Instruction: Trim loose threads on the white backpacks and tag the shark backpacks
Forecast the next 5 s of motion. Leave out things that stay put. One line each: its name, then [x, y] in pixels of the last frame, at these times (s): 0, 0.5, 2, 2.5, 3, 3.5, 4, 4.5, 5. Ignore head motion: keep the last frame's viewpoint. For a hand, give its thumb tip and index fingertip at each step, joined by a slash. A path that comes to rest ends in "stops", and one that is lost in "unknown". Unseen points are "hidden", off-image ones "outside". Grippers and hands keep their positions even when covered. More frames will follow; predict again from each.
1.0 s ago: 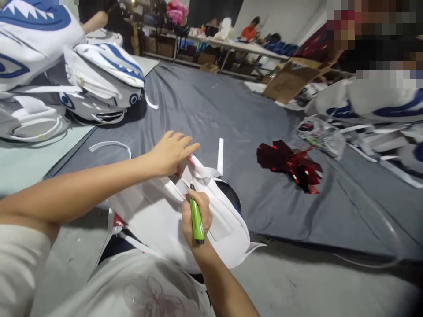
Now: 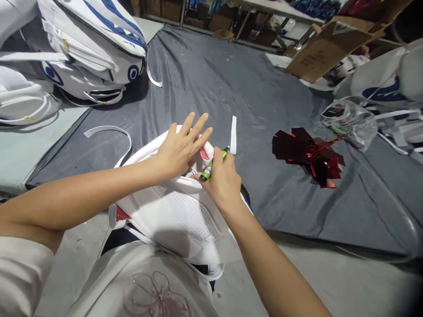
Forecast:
white backpack with red corners: [178, 204] [183, 199] [181, 195] [176, 196] [173, 195] [170, 194] [169, 195] [165, 200] [187, 211]
green pen-shaped tool: [213, 165] [215, 166] [214, 181] [208, 181] [208, 183] [206, 182] [204, 181] [202, 181] [208, 191]
left hand: [190, 160]/[211, 131] [191, 159]/[212, 132] [193, 155]/[216, 128] [191, 153]/[212, 130] [191, 152]/[212, 131] [194, 151]/[213, 131] [191, 153]/[211, 131] [190, 153]/[210, 130] [169, 163]/[198, 127]
right hand: [197, 169]/[213, 153] [202, 172]/[213, 150] [203, 181]/[197, 176] [200, 181]/[194, 175] [199, 182]/[194, 176] [197, 180]/[193, 173] [196, 180]/[193, 173] [195, 179]/[193, 174] [200, 189]/[195, 183]

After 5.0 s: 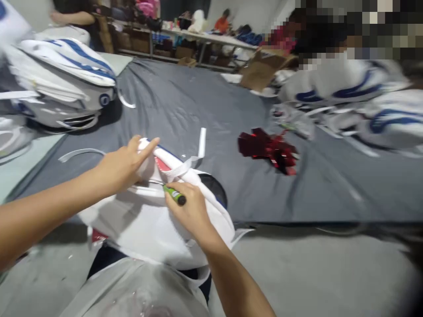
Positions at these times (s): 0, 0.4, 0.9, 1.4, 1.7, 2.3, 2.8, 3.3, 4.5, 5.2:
white backpack with red corners: [159, 216] [169, 218] [162, 221] [151, 227] [156, 222] [152, 207] [151, 206] [147, 201] stops
green pen-shaped tool: [174, 194] [167, 190] [161, 158] [140, 159] [138, 152] [140, 148] [140, 148] [147, 172] [136, 178] [139, 179]
left hand: [140, 174]/[158, 141] [143, 170]/[163, 136] [137, 181]/[137, 155] [125, 187]/[115, 141] [122, 181]/[126, 141] [123, 172]/[129, 137] stops
right hand: [167, 193]/[163, 188] [159, 190]/[156, 185] [149, 182]/[149, 160] [131, 182]/[127, 156] [133, 176]/[127, 150] [134, 169]/[130, 145] [134, 165]/[129, 144] [142, 173]/[135, 171] [137, 179]/[127, 173] [139, 180]/[128, 175]

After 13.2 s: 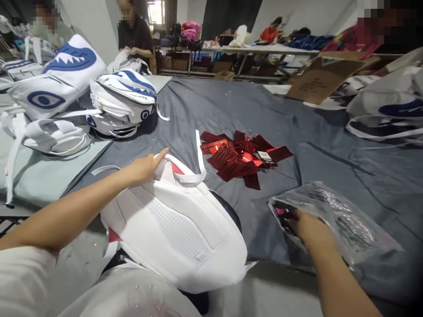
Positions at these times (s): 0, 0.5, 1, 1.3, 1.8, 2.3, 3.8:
white backpack with red corners: [175, 225] [157, 209] [154, 220] [154, 220] [163, 222] [149, 213] [153, 218]
black card tag: hidden hidden [217, 211] [189, 213] [172, 181] [159, 187] hidden
clear plastic bag of black tags: hidden [326, 218] [316, 222] stops
left hand: [155, 174]/[167, 148] [157, 171]/[165, 148] [190, 189]/[198, 170] [192, 202]/[197, 201] [150, 189]/[152, 186] [143, 187]/[141, 168] [144, 191]/[139, 168]

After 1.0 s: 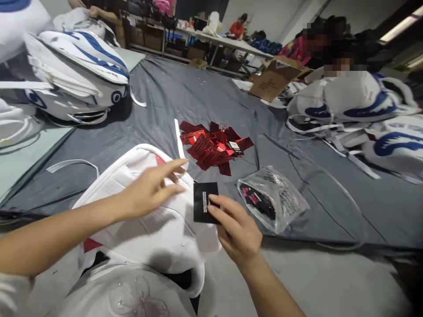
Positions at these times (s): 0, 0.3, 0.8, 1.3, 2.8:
white backpack with red corners: [145, 216] [145, 216] [149, 220] [132, 213] [138, 218]
black card tag: [206, 203] [180, 210] [156, 176] [141, 183] hidden
left hand: [180, 185]/[186, 164] [184, 199]/[185, 195] [132, 187]/[134, 184] [124, 186]/[119, 164] [125, 190]/[117, 164]
right hand: [220, 215]/[206, 208] [195, 209]/[182, 206] [166, 176]/[161, 179] [153, 185]/[150, 189] [138, 181]/[132, 180]

